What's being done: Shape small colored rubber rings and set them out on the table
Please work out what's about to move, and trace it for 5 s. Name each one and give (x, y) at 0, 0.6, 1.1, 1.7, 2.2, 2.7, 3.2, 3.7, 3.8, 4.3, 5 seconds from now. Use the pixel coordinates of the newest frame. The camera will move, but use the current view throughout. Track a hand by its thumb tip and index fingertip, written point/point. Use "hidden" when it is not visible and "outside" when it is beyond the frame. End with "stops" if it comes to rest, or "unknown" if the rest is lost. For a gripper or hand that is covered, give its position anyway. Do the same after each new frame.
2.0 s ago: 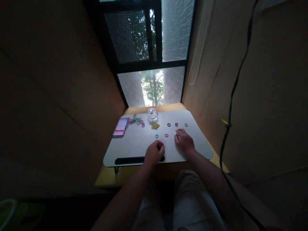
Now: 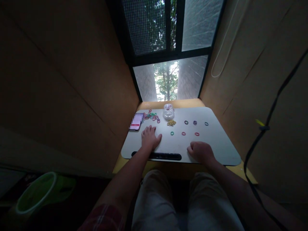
purple rubber ring: (158, 121) (158, 121) (158, 127) stops
pink rubber ring: hidden hidden hidden (168, 137) (180, 141) (181, 142) stops
left hand: (160, 135)/(155, 128) (164, 129)/(161, 122) (160, 134)/(158, 128) (170, 138)/(165, 135) (181, 142)/(178, 140) (181, 143)/(180, 142) stops
right hand: (190, 147)/(192, 150) (190, 146)/(193, 150) (191, 146)/(193, 149) (187, 144)/(188, 146) (182, 142)/(180, 143) (182, 143)/(182, 144) stops

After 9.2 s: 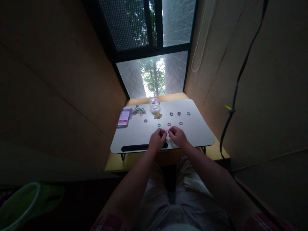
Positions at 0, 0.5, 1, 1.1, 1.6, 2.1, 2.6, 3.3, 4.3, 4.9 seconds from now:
pink rubber ring: (167, 132) (168, 131) (167, 131) (167, 131) (167, 131) (167, 130) (167, 131) (167, 132) (167, 132) (170, 126)
right hand: (168, 132)/(169, 133) (169, 131)/(169, 133) (169, 131)/(169, 133) (169, 131)/(169, 133) (169, 131)/(169, 133) (169, 131)/(169, 133) (168, 132)/(168, 133) (168, 132)/(169, 134) (168, 132)/(169, 134) (169, 123)/(171, 126)

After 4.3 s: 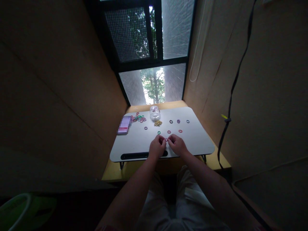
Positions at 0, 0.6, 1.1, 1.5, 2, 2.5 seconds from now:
pink rubber ring: (167, 139) (170, 133) stops
right hand: (168, 139)/(169, 142) (169, 131)/(171, 134) (168, 131)/(170, 133) (171, 131)/(172, 132) (169, 131)/(168, 129) (170, 131)/(170, 128)

